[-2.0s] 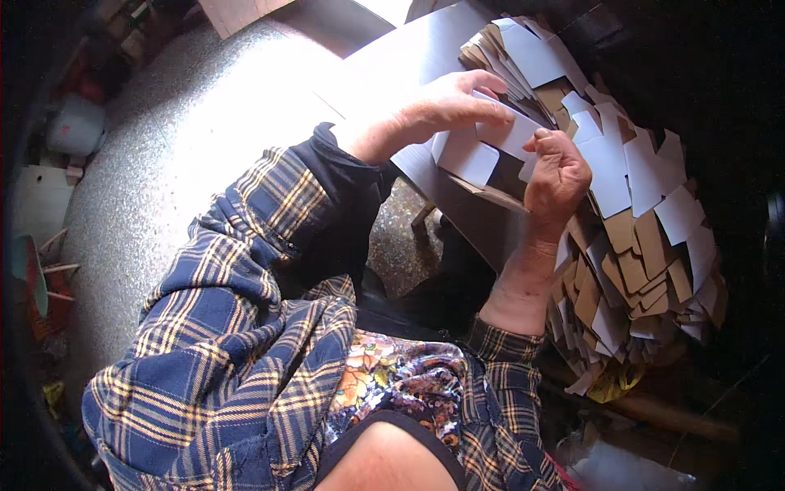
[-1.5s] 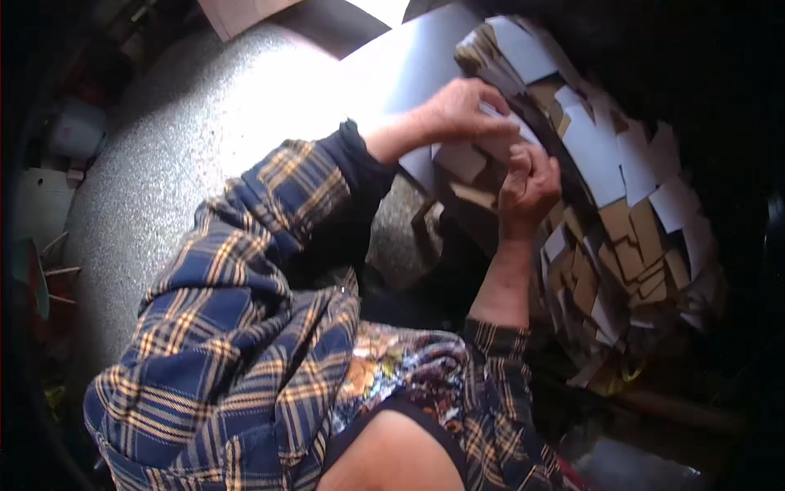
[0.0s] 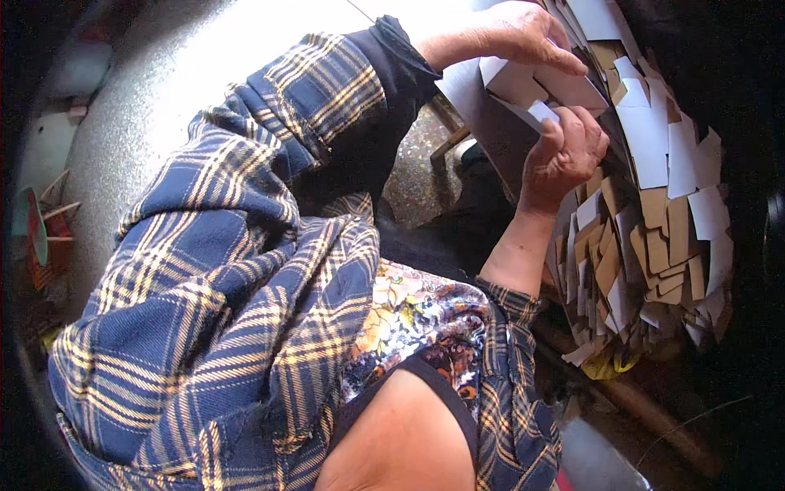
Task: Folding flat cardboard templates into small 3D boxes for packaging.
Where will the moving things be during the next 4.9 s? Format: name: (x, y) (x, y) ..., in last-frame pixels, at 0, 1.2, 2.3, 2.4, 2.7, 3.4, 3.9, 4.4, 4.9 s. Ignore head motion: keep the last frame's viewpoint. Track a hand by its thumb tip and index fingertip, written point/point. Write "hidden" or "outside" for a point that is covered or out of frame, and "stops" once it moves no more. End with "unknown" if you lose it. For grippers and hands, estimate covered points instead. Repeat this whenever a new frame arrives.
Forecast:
white cardboard box: (540, 92) (540, 90) (537, 92) (535, 93) (522, 86) (527, 80) (562, 58) (560, 101) (532, 107)
left hand: (578, 69)/(555, 58) (582, 80)/(558, 53) (581, 91)/(561, 65) (577, 96)/(564, 65) (530, 91)/(564, 31) (553, 38)/(543, 19) (571, 21)/(561, 4) (596, 100)/(606, 62) (578, 76)/(571, 69)
right hand: (540, 112)/(551, 106) (554, 105)/(559, 97) (554, 101)/(588, 79) (550, 102)/(584, 83) (536, 105)/(577, 91) (555, 108)/(572, 103) (540, 117)/(583, 105) (551, 127)/(589, 112) (582, 121)/(595, 105)

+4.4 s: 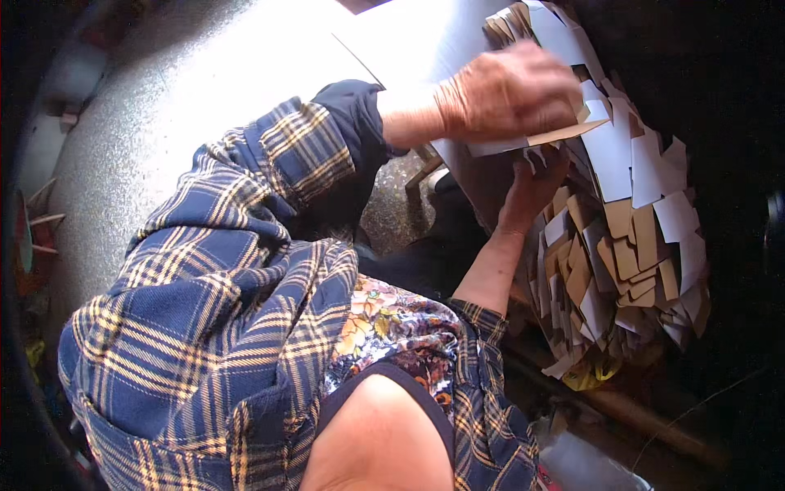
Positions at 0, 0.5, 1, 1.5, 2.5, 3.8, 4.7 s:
white cardboard box: (530, 133) (504, 139) (504, 130) (534, 147) (557, 143) (537, 130) (555, 142)
left hand: (562, 130)/(572, 94) (547, 109)/(541, 102) (522, 85)/(521, 72) (509, 137)/(543, 81) (501, 163)/(539, 106) (491, 147)/(530, 101) (503, 141)/(549, 91)
right hand: (522, 157)/(559, 142) (551, 150)/(564, 135) (469, 165)/(507, 149) (532, 171)/(590, 166) (541, 170)/(564, 157) (501, 175)/(542, 153) (503, 172)/(538, 163)

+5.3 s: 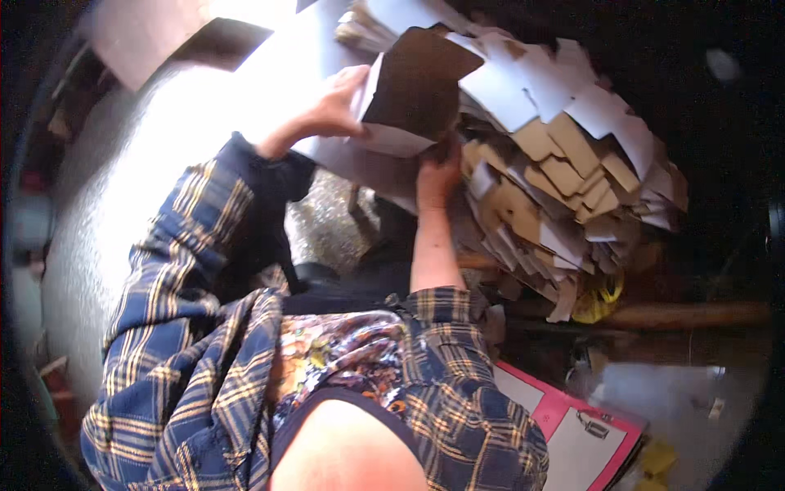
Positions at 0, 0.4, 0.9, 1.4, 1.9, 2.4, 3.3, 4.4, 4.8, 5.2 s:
white cardboard box: (411, 96) (416, 81) (403, 84) (388, 99) (198, 111) hidden hidden hidden hidden hidden
white cardboard box template: (558, 88) (558, 88) (558, 88) (558, 88) (500, 43) (438, 63) (418, 92) (426, 81) (416, 77) (437, 91)
left hand: (376, 131)/(376, 66) (389, 99)/(383, 40) (368, 67)/(360, 50) (349, 66)/(354, 57) (186, 150)/(186, 142) (194, 149)/(189, 132) (405, 56)/(404, 25) (379, 35)/(393, 35) (396, 42)/(413, 28) (401, 35)/(411, 34)
right hand: (434, 150)/(452, 132) (443, 123)/(473, 106) (451, 69)/(455, 65) (573, 109)/(603, 128) (519, 86)/(515, 72) (452, 84)/(443, 79) (440, 95)/(434, 93) (476, 113)/(479, 106) (387, 106)/(424, 51) (421, 100)/(450, 58)

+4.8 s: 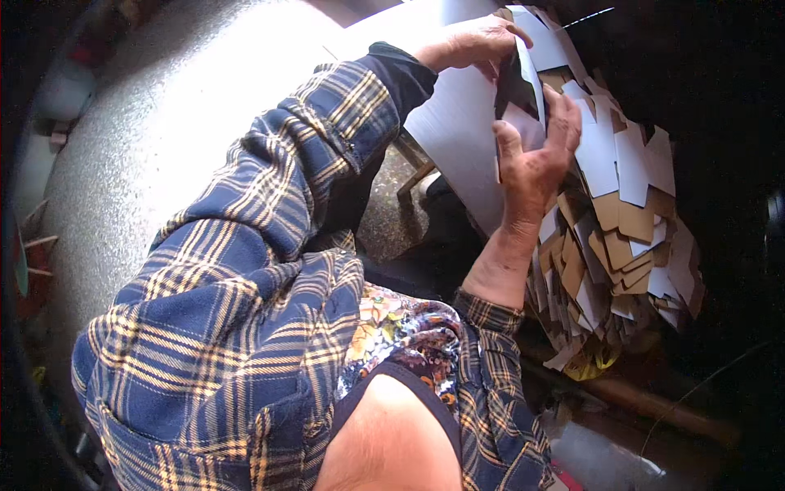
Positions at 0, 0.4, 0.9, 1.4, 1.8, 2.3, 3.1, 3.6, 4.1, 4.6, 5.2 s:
white cardboard box template: (521, 104) (537, 124) (561, 143) (534, 153) (540, 156) (537, 152) (529, 137) (504, 146) (502, 149) stops
left hand: (526, 69)/(545, 64) (535, 67)/(540, 67) (568, 92)/(584, 67) (570, 104)/(590, 55) (573, 139)/(595, 112) (575, 138)/(569, 120) (556, 108)/(532, 81) (519, 110)/(544, 87) (521, 109)/(565, 82) (535, 118)/(545, 101) (539, 122)/(538, 107)
right hand: (503, 131)/(559, 101) (533, 140)/(574, 117) (594, 156)/(600, 145) (592, 164)/(594, 151) (583, 164)/(597, 154) (582, 156)/(601, 148) (594, 161)/(604, 145) (564, 153)/(573, 140) (556, 149)/(570, 137) (561, 149)/(576, 143) (560, 147)/(578, 138)

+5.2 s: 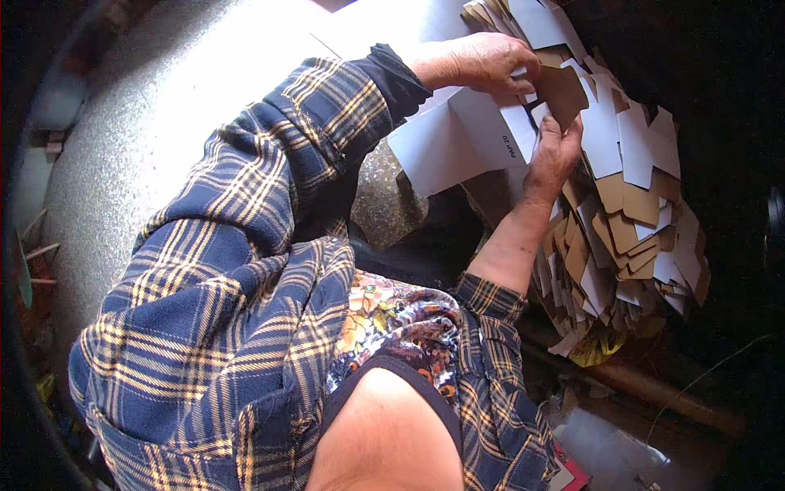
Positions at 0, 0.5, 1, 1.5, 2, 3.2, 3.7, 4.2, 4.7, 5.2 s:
white cardboard box template: (497, 125) (495, 125) (492, 125) (484, 124) (483, 123) (472, 136) (478, 142) (495, 142) (511, 123) (498, 120)
left hand: (530, 91)/(528, 76) (530, 90)/(534, 71) (525, 90)/(534, 63) (511, 94)/(538, 72) (513, 88)/(533, 73) (456, 115)/(520, 68) (480, 127)/(512, 78) (497, 145)/(538, 96) (526, 126)/(569, 48) (526, 128)/(571, 54)
right hand: (554, 116)/(572, 106) (543, 122)/(588, 93) (545, 121)/(554, 100) (538, 117)/(542, 107) (532, 115)/(533, 106) (537, 113)/(533, 105) (543, 120)/(544, 114) (563, 136)/(566, 127) (576, 132)/(577, 119) (573, 127)/(569, 108)

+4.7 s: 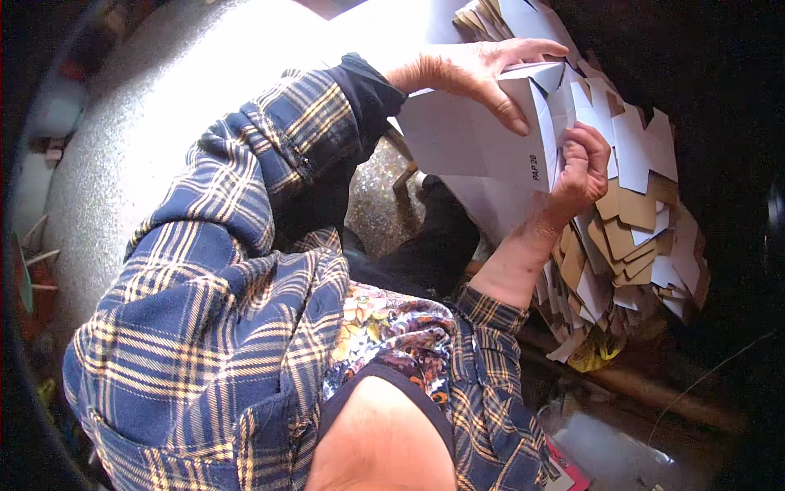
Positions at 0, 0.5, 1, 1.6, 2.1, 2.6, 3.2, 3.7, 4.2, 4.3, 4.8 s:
white cardboard box template: (505, 133) (493, 130) (488, 111) (491, 113) (550, 118) (538, 103) (521, 100) (519, 96) (512, 85) (532, 97) (521, 96)
left hand: (520, 136)/(563, 56) (521, 138)/(565, 61) (508, 119)/(545, 50) (528, 117)/(553, 54) (502, 4)/(504, 7) (501, 73)/(512, 68) (514, 81)/(535, 32) (498, 59)/(522, 46) (496, 61)/(501, 53) (504, 58)/(509, 52) (524, 81)/(517, 51)
right hand: (571, 140)/(572, 127) (568, 135)/(563, 117) (515, 142)/(566, 95) (516, 135)/(559, 103) (570, 154)/(555, 122) (544, 143)/(521, 120) (516, 128)/(546, 118) (526, 122)/(554, 107) (527, 111)/(546, 95) (527, 117)/(547, 102) (521, 118)/(543, 107)

